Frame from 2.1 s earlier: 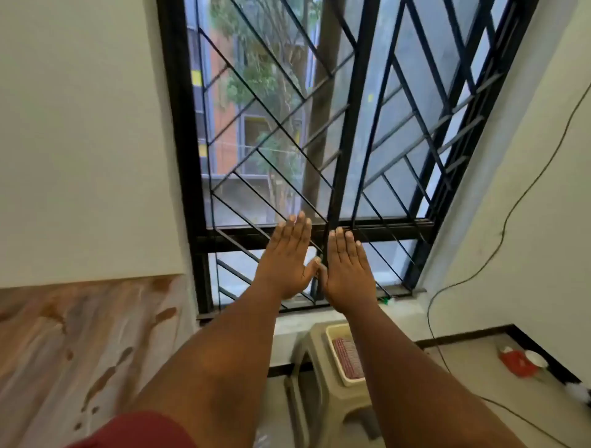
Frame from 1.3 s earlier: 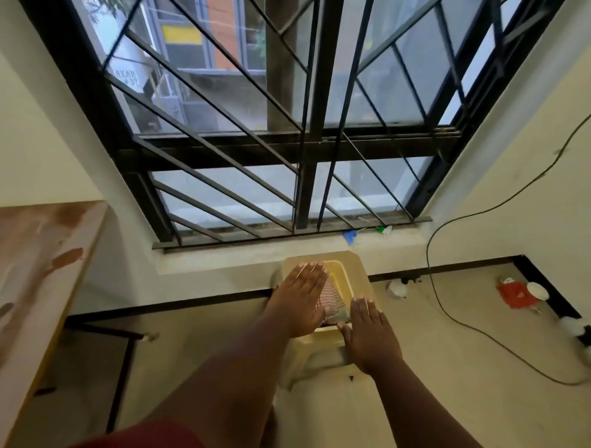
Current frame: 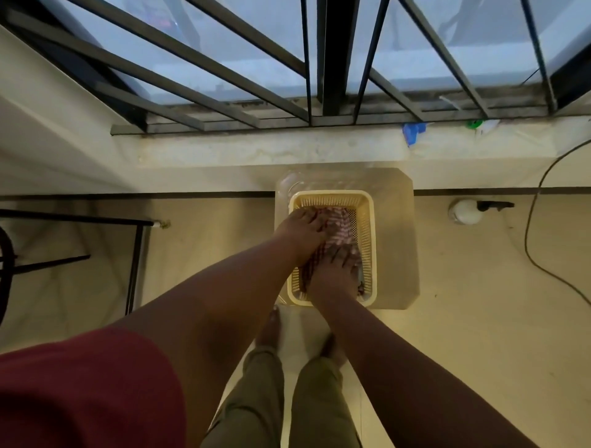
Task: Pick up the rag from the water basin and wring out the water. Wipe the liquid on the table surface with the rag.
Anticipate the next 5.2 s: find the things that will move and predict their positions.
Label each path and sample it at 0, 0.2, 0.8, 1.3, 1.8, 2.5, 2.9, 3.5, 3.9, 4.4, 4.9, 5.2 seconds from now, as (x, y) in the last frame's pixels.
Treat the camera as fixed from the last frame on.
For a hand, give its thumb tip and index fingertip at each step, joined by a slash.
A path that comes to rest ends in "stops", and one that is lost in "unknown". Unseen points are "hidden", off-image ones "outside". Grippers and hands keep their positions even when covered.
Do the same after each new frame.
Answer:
red checkered and green rag: (336, 242) (335, 243) (326, 242) (162, 272) outside outside outside outside outside outside outside outside
left hand: (310, 257)/(331, 223) (316, 248)/(331, 225) (323, 252)/(311, 229) (135, 277)/(141, 263) outside outside outside outside outside outside outside outside
right hand: (303, 275)/(341, 240) (307, 270)/(338, 239) (335, 253)/(326, 246) (181, 274)/(161, 266) outside outside outside outside outside outside outside outside

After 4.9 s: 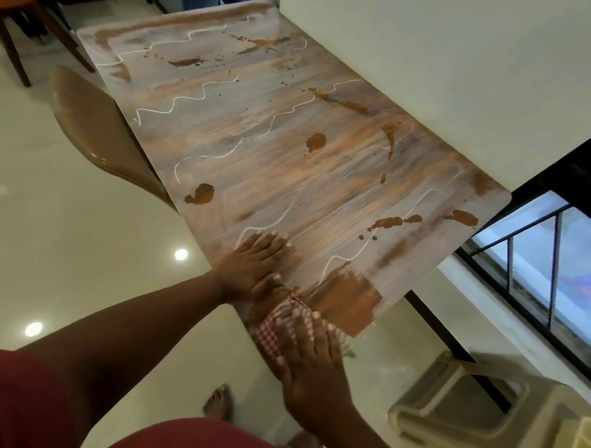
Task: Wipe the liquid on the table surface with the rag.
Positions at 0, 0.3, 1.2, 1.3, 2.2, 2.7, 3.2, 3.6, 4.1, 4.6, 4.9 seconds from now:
red checkered and green rag: (298, 333) (368, 284) (410, 254) (408, 254) (472, 201) (454, 217) (490, 189) (482, 190) (461, 203) (480, 182) (475, 186)
left hand: (280, 273)/(289, 240) (284, 275)/(288, 242) (345, 239)/(346, 209) (359, 228)/(360, 199) (425, 178)/(412, 157) (424, 177)/(421, 157) (422, 176)/(420, 157) (423, 176)/(420, 157) (423, 175)/(422, 157) (422, 176)/(418, 159) (422, 175)/(418, 160)
right hand: (282, 364)/(282, 320) (361, 297)/(370, 265) (405, 267)/(409, 238) (396, 269)/(400, 242) (467, 209)/(466, 188) (451, 234)/(443, 212) (482, 198)/(480, 179) (473, 196)/(472, 175) (447, 215)/(443, 192) (467, 183)/(471, 163) (458, 189)/(460, 169)

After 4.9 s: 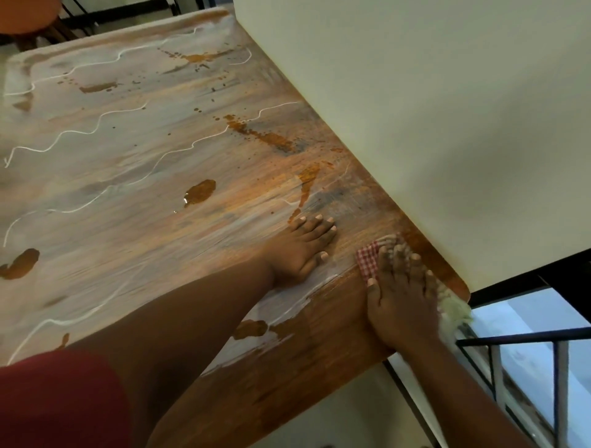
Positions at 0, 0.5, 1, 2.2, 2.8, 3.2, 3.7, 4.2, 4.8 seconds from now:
red checkered and green rag: (404, 277) (299, 342) (309, 332) outside outside outside outside outside (156, 364)
left hand: (326, 251)/(334, 223) (326, 253)/(333, 225) (172, 301)/(194, 265) (174, 296)/(196, 265) (172, 297)/(196, 267) (174, 295)/(200, 266) (175, 296)/(201, 267) (174, 295)/(200, 266) (158, 291)/(187, 268)
right hand: (375, 281)/(390, 245) (269, 356)/(283, 309) (280, 324)/(300, 289) outside outside/(15, 444) outside outside/(6, 439) outside/(5, 407) (138, 331)/(162, 300)

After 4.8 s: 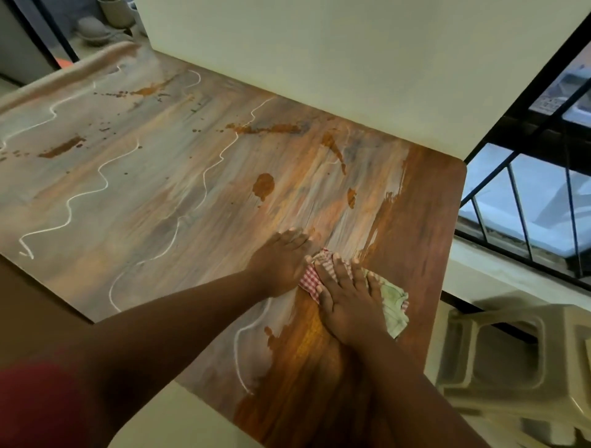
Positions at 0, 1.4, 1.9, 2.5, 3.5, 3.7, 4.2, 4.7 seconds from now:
red checkered and green rag: (355, 292) (320, 370) (334, 341) (384, 208) (394, 181) (402, 163) (404, 150) (402, 152)
left hand: (309, 256)/(311, 233) (290, 259)/(288, 229) (307, 239)/(308, 210) (337, 187)/(331, 163) stops
right hand: (322, 285)/(320, 258) (284, 368)/(288, 342) (299, 344)/(305, 318) (359, 207)/(358, 186) (371, 179)/(371, 159) (378, 159)/(379, 145) (383, 149)/(386, 132) (378, 147)/(381, 135)

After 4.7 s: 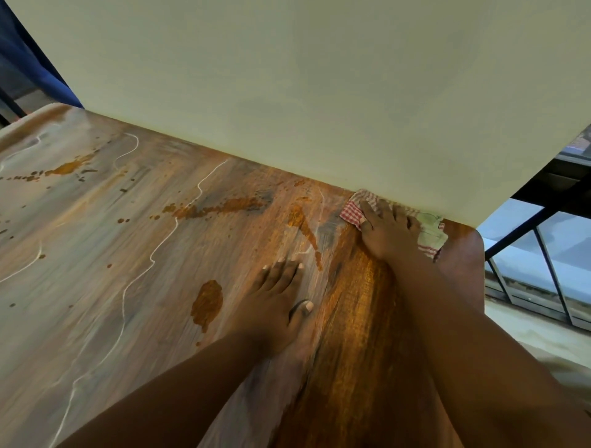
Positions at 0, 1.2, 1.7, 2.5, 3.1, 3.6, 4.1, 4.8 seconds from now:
red checkered and green rag: (394, 223) (362, 223) (352, 260) (320, 371) (306, 405) (313, 363) outside outside
left hand: (308, 298)/(300, 259) (308, 299)/(300, 259) (310, 300)/(300, 261) (268, 359)/(268, 306) (207, 422)/(215, 344) (179, 375)/(182, 324) stops
right hand: (363, 219)/(364, 200) (334, 224)/(336, 202) (321, 266)/(321, 238) (276, 375)/(282, 331) (269, 400)/(280, 355) (275, 359)/(288, 321) outside outside

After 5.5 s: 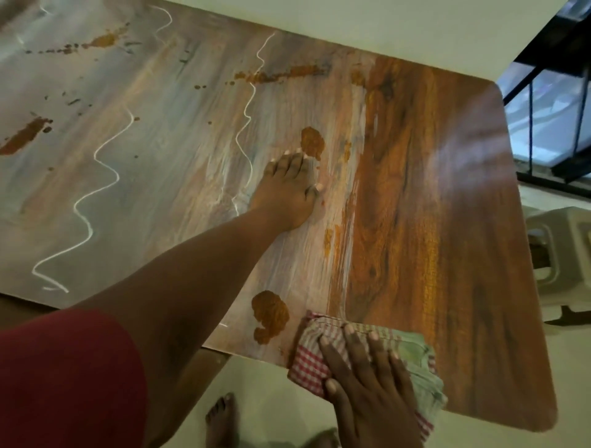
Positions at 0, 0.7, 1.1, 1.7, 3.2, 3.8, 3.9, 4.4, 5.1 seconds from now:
red checkered and green rag: (368, 368) (371, 282) (382, 205) (389, 198) (378, 93) (373, 81) (372, 74) (354, 61) (351, 63)
left hand: (316, 183)/(304, 156) (317, 183)/(304, 155) (316, 182)/(306, 154) (317, 181)/(306, 153) (319, 95)/(319, 75) (320, 93)/(320, 75) (321, 92)/(320, 75) (320, 91)/(320, 74) (320, 93)/(315, 68)
right hand: (332, 376)/(325, 338) (343, 282)/(345, 245) (351, 203)/(351, 179) (361, 194)/(365, 166) (351, 90)/(360, 74) (347, 79)/(354, 62) (347, 70)/(355, 54) (329, 57)/(336, 42) (324, 65)/(331, 49)

